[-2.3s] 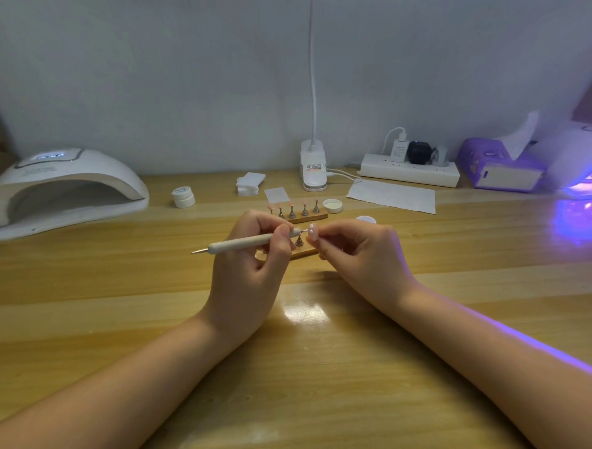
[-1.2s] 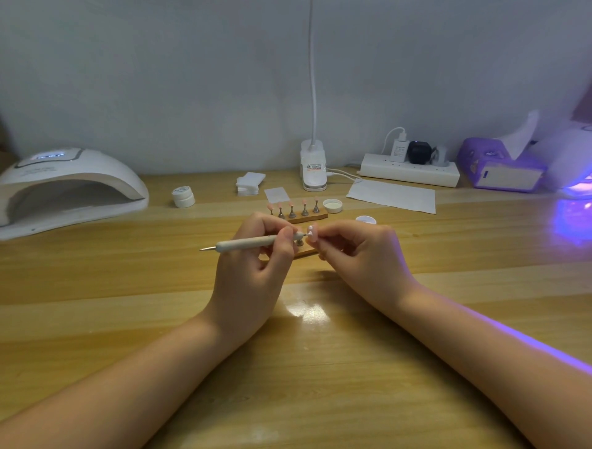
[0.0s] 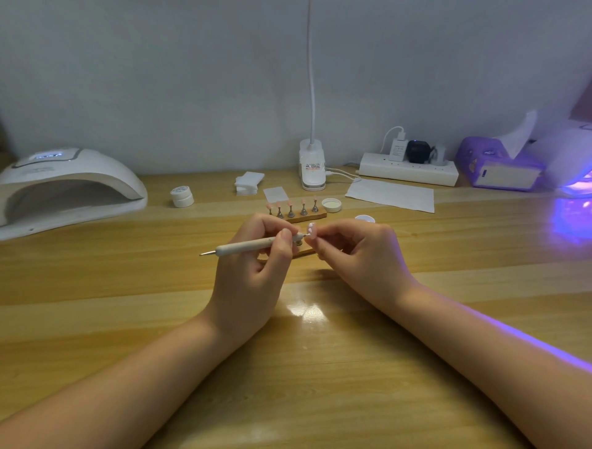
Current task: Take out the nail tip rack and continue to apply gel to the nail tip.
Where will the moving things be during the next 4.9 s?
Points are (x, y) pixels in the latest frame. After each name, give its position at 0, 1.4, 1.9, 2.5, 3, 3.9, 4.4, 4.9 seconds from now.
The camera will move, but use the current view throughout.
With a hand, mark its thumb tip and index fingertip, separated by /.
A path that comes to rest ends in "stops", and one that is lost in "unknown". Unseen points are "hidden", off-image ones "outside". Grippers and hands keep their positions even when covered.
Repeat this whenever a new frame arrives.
pink nail tip on metal stand: (312, 230) (312, 230) (311, 230) (312, 228) (314, 227) (319, 224) (330, 223) (329, 230)
left hand: (287, 230)/(296, 233) (290, 229)/(298, 233) (290, 229)/(297, 231) (282, 224)/(290, 225) (296, 233)/(303, 230) (284, 224)/(289, 222) (286, 224)/(291, 222) (285, 226)/(293, 224)
right hand: (313, 240)/(307, 229) (314, 241)/(308, 229) (314, 241)/(308, 229) (313, 238)/(309, 227) (315, 238)/(309, 223) (317, 231)/(312, 224) (328, 226)/(327, 229) (331, 230)/(326, 227)

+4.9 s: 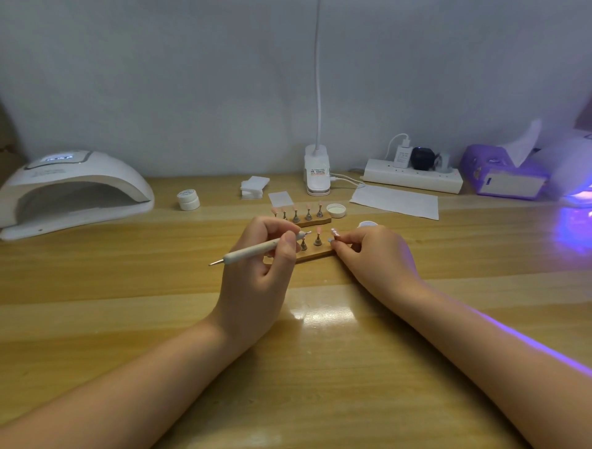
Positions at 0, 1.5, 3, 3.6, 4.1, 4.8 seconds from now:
white dotting pen: (262, 247) (254, 242) (236, 203) (237, 206) (232, 206) (235, 227)
open white gel jar: (368, 225) (366, 223) (304, 230) (304, 232) (333, 211) (368, 228)
left hand: (292, 231)/(300, 230) (289, 227)/(294, 227) (253, 180)/(274, 202) (258, 196)/(272, 202) (264, 197)/(271, 190) (259, 216)/(266, 212)
right hand: (336, 235)/(331, 233) (355, 228)/(380, 190) (292, 250)/(321, 184) (290, 251)/(324, 189) (321, 224)/(355, 177) (362, 227)/(387, 193)

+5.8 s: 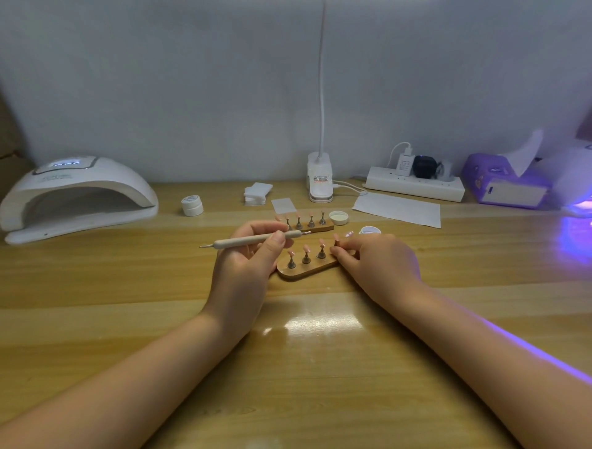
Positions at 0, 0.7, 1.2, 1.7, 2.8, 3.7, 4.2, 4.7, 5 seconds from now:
white dotting pen: (256, 239) (265, 241) (252, 237) (267, 247) (270, 248) (264, 246) (270, 251) stops
pink nail tip on metal stand: (337, 243) (338, 241) (331, 242) (320, 243) stops
left hand: (281, 234)/(288, 229) (294, 240)/(300, 233) (274, 229)/(284, 227) (294, 240)/(302, 233) (297, 242)/(306, 239) (290, 236)/(301, 232) (298, 242)/(307, 240) stops
right hand: (335, 240)/(333, 246) (337, 244)/(331, 243) (327, 244)/(325, 245) (319, 256)/(314, 248) (320, 255)/(313, 244) stops

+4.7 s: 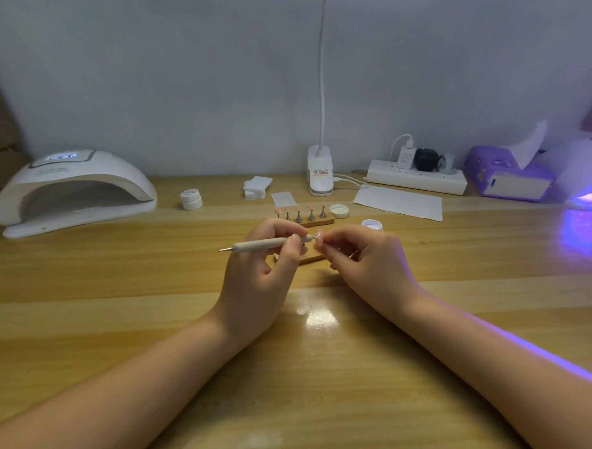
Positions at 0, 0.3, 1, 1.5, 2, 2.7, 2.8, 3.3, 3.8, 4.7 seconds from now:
left hand: (297, 236)/(307, 232) (297, 236)/(308, 232) (289, 229)/(299, 223) (299, 237)/(308, 235) (299, 236)/(308, 233) (301, 236)/(310, 233) (301, 235)/(309, 234) (301, 236)/(310, 232) (295, 233)/(305, 230) (300, 237)/(311, 230)

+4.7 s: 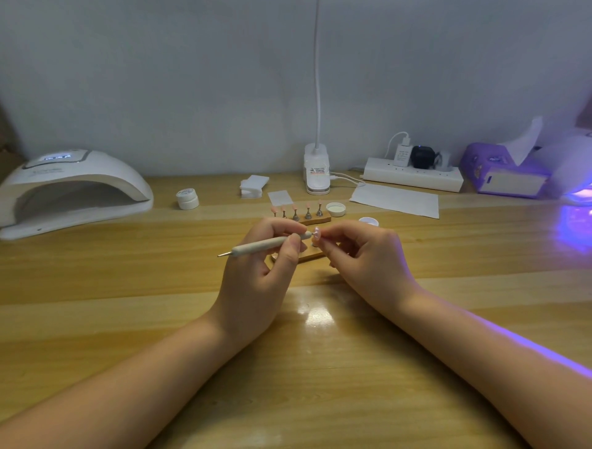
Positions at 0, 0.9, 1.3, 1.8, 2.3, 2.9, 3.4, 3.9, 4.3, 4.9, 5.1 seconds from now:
white dotting pen: (267, 244) (263, 245) (265, 244) (263, 245) (266, 241) (252, 238) (242, 230) (247, 229) (247, 231) (252, 234) (251, 234)
pink nail tip on metal stand: (317, 234) (317, 233) (317, 233) (317, 234) (315, 236) (318, 230) (328, 221) (330, 224) (332, 232) stops
left hand: (296, 235)/(307, 228) (295, 232)/(304, 229) (296, 234)/(305, 231) (295, 232)/(304, 230) (294, 232)/(303, 227) (279, 223)/(288, 214) (267, 216)/(276, 210) (270, 217)/(279, 213) (270, 218)/(282, 214) (277, 224)/(288, 219) (276, 225)/(287, 220)
right hand: (318, 240)/(314, 231) (318, 240)/(314, 231) (319, 240)/(314, 232) (318, 240)/(313, 231) (317, 242)/(312, 233) (318, 237)/(316, 228) (326, 228)/(322, 222) (328, 229)/(323, 229) (332, 236)/(328, 238) (340, 234)/(337, 247) (348, 221)/(351, 236)

